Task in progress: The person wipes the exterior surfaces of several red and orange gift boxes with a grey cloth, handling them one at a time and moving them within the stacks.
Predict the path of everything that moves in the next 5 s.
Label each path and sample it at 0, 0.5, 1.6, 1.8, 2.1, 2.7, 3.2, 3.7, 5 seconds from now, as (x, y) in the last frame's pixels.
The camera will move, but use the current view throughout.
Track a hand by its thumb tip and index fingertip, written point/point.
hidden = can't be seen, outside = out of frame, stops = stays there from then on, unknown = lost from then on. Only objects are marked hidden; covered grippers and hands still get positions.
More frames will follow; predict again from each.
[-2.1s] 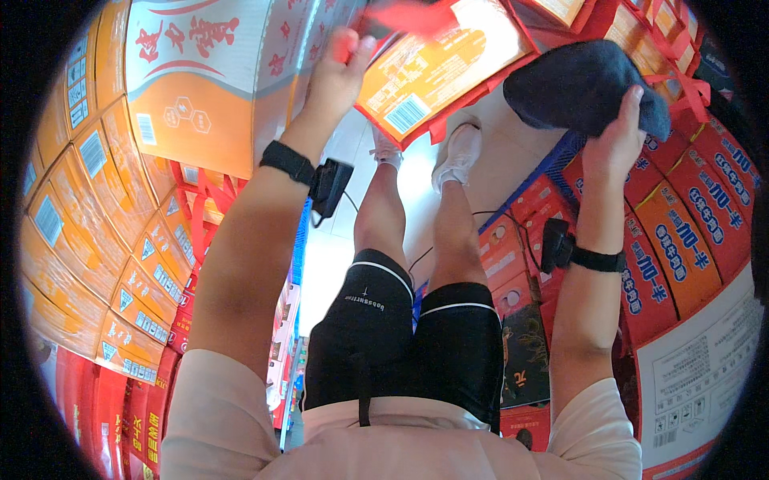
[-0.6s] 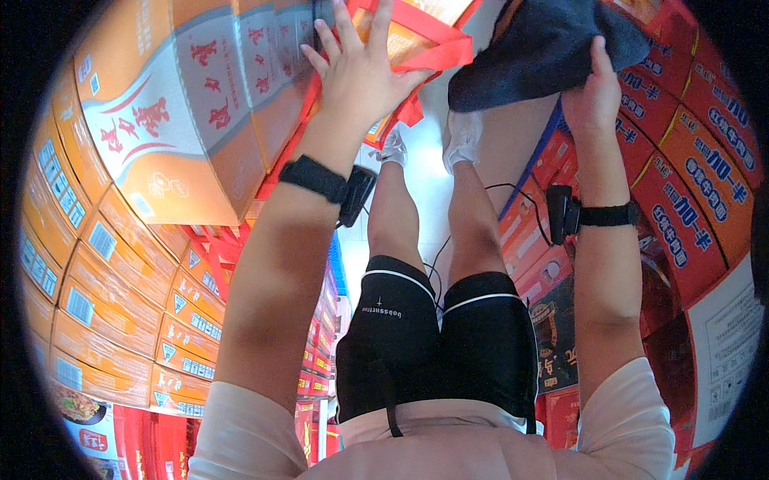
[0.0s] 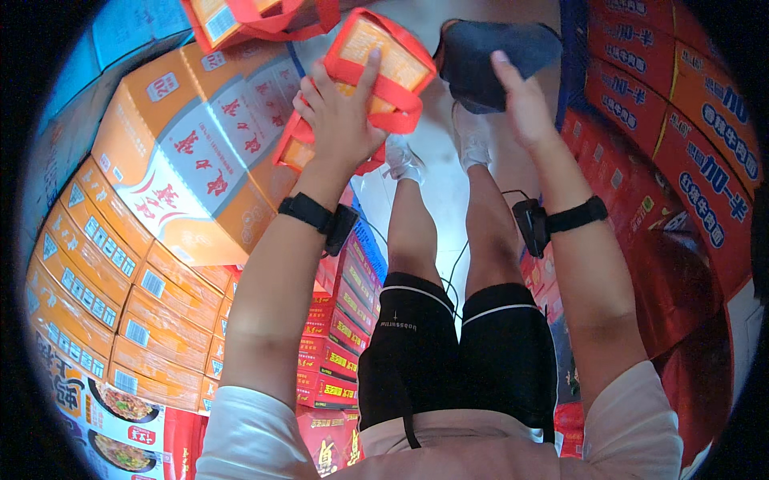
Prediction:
grey cloth: (495, 60) (456, 42) (472, 126) (469, 107) (452, 87) (459, 88) (450, 55) (440, 103) (457, 218)
red and orange gift box: (358, 90) (374, 104) (396, 91) (405, 87) (414, 92) (397, 81) (401, 83) (386, 73) (408, 127)
left hand: (381, 119)/(377, 53) (402, 138)/(408, 85) (400, 135)/(403, 68) (384, 115)/(386, 56) (397, 107)/(384, 54) (393, 70)/(373, 29) (376, 60)/(350, 30) (367, 78)/(340, 39) (395, 88)/(352, 49)
right hand: (491, 57)/(484, 57) (432, 55)/(416, 82) (454, 131)/(430, 111) (451, 106)/(423, 84) (455, 75)/(432, 53) (454, 65)/(419, 48) (436, 43)/(410, 45) (411, 119)/(397, 114) (476, 237)/(459, 207)

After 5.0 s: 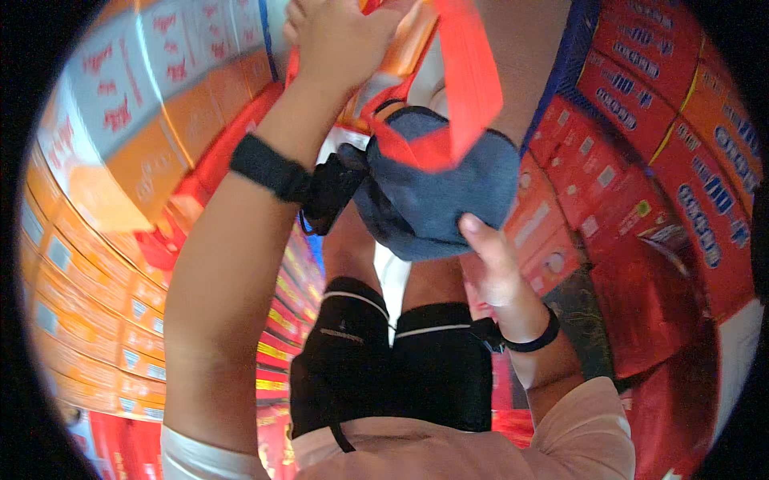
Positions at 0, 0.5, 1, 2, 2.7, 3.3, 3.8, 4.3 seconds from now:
grey cloth: (435, 186) (381, 217) (391, 215) (362, 203) (356, 78) (367, 95) (300, 40) (369, 68)
red and orange gift box: (384, 60) (384, 43) (384, 43) (384, 43) (380, 39) (372, 45) (390, 30) (368, 11)
left hand: (381, 7)/outside (333, 277)/(374, 224) (379, 254)/(367, 227) (388, 234)/(382, 211) (322, 72)/(362, 34) (348, 95)/(372, 69) (307, 47)/(333, 31) (433, 112)/(410, 58)
right hand: (463, 216)/(436, 173) (411, 244)/(402, 194) (421, 229)/(423, 179) (375, 222)/(354, 215) (363, 10)/outside (349, 15)/outside (365, 14)/outside (399, 22)/outside

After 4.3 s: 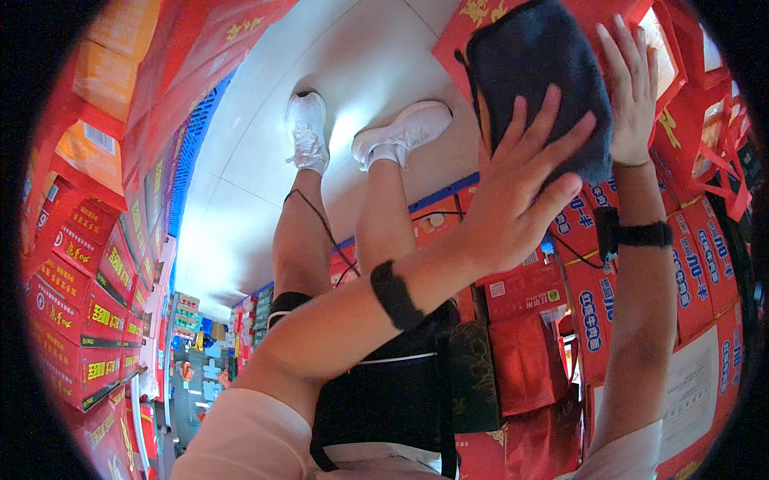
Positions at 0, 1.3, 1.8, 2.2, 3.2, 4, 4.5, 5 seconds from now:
grey cloth: (538, 84) outside outside outside outside (353, 98) (368, 235) (290, 238)
red and orange gift box: (589, 60) (609, 53) (633, 81) (634, 82) (531, 73) (588, 118) (547, 137) (328, 289)
left hand: (572, 183)/(580, 123) outside outside outside (476, 15)/(446, 9) (334, 76)/(339, 79) (358, 247)/(356, 221) (281, 236)/(275, 208)
right hand: (584, 86)/(602, 25) (575, 92)/(605, 25) (578, 104)/(600, 44) (572, 103)/(591, 37) (515, 135)/(554, 70) (543, 131)/(586, 79) (596, 108)/(596, 92) (499, 253)/(527, 240)

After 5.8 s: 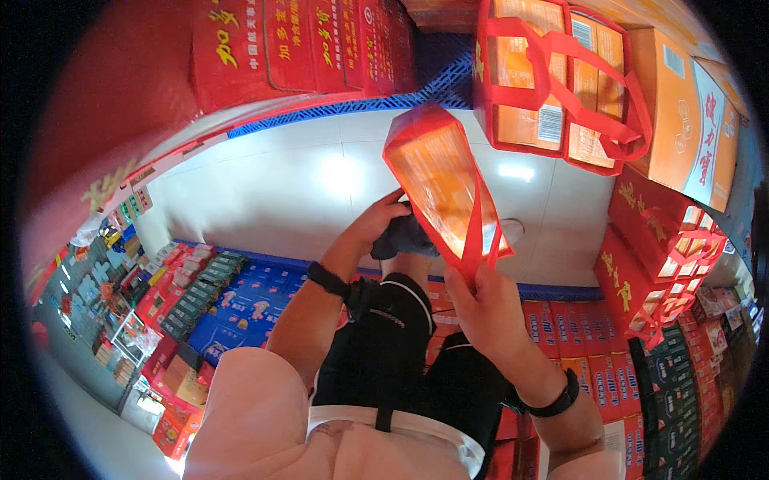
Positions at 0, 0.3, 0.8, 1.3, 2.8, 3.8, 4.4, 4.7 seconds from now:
grey cloth: (402, 238) (386, 200) (390, 241) (418, 191) (609, 473) (715, 361) (695, 370) (710, 376)
red and orange gift box: (445, 186) (438, 164) (442, 96) (442, 42) (424, 44) stops
left hand: (413, 208)/(420, 193) (403, 169)/(414, 155) (396, 215)/(410, 196) (434, 132)/(453, 139) outside (730, 363)/(739, 339) (707, 378)/(712, 359) (720, 384)/(727, 364)
right hand: (448, 275)/(460, 288) (420, 238)/(432, 260) (429, 129)/(437, 166) (411, 39)/(421, 68) (603, 463)/(613, 453) (635, 339)/(644, 343) (633, 316)/(644, 312) (634, 308)/(630, 302)

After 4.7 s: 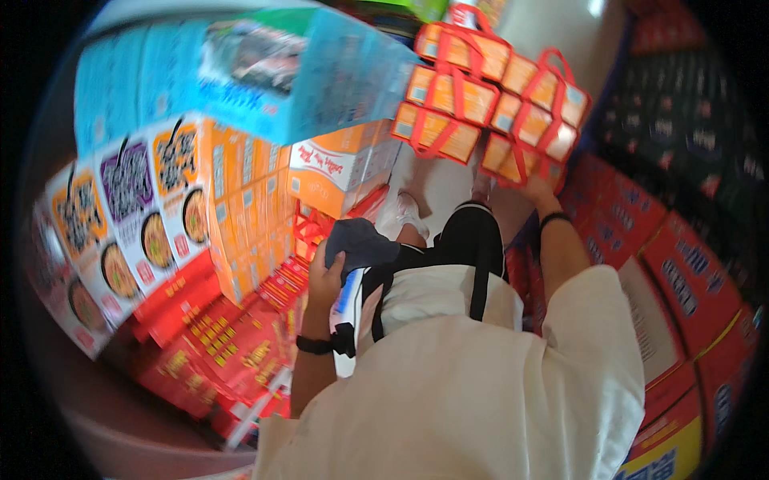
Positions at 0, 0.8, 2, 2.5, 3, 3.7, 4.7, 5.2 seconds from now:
grey cloth: (358, 246) (338, 268) (295, 298) (234, 307) (266, 251) (288, 211) (275, 217) (333, 207)
red and orange gift box: (523, 166) (502, 211) (237, 259) (212, 287) (227, 270) (245, 250) (271, 216) (267, 225)
left hand: (341, 251)/(339, 239) (325, 270)/(321, 262) (287, 297)/(285, 291) (236, 319)/(229, 306) (233, 264)/(222, 253) (251, 250)/(249, 235) (261, 216)/(259, 209) (251, 217)/(237, 222)
right hand: (516, 184)/(524, 179) (539, 229)/(546, 219) (209, 229)/(219, 220) (248, 295)/(195, 278) (269, 254)/(259, 241) (297, 238)/(285, 216) (288, 238)/(265, 222) (323, 185)/(325, 169)

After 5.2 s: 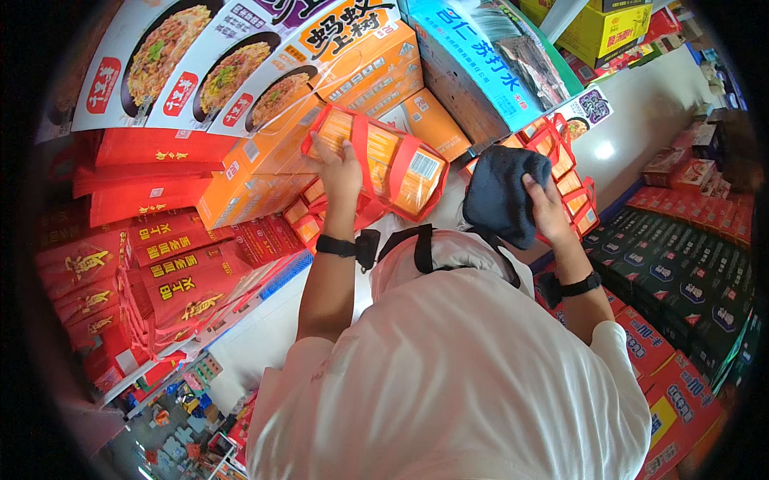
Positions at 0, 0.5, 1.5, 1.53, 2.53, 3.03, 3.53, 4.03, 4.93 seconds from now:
grey cloth: (505, 194) (420, 174) (394, 129) (399, 131) (412, 170) (398, 169) (422, 192) (399, 206) (403, 233)
red and orange gift box: (379, 162) (365, 163) (362, 159) (364, 157) (367, 157) (365, 159) (371, 157) (362, 164) (362, 189)
left hand: (346, 141)/(312, 135) (373, 154)/(351, 135) (357, 172)/(351, 154) (358, 171)/(353, 153) (361, 168)/(355, 149) (360, 167)/(354, 148) (364, 164)/(358, 145) (367, 156)/(361, 135) (376, 201)/(398, 192)
right hand: (524, 177)/(515, 164) (423, 184)/(420, 170) (386, 132)/(393, 128) (390, 133)/(397, 131) (406, 177)/(408, 169) (394, 192)/(397, 170) (417, 195)/(422, 198) (400, 229)/(401, 206) (400, 239)/(423, 218)

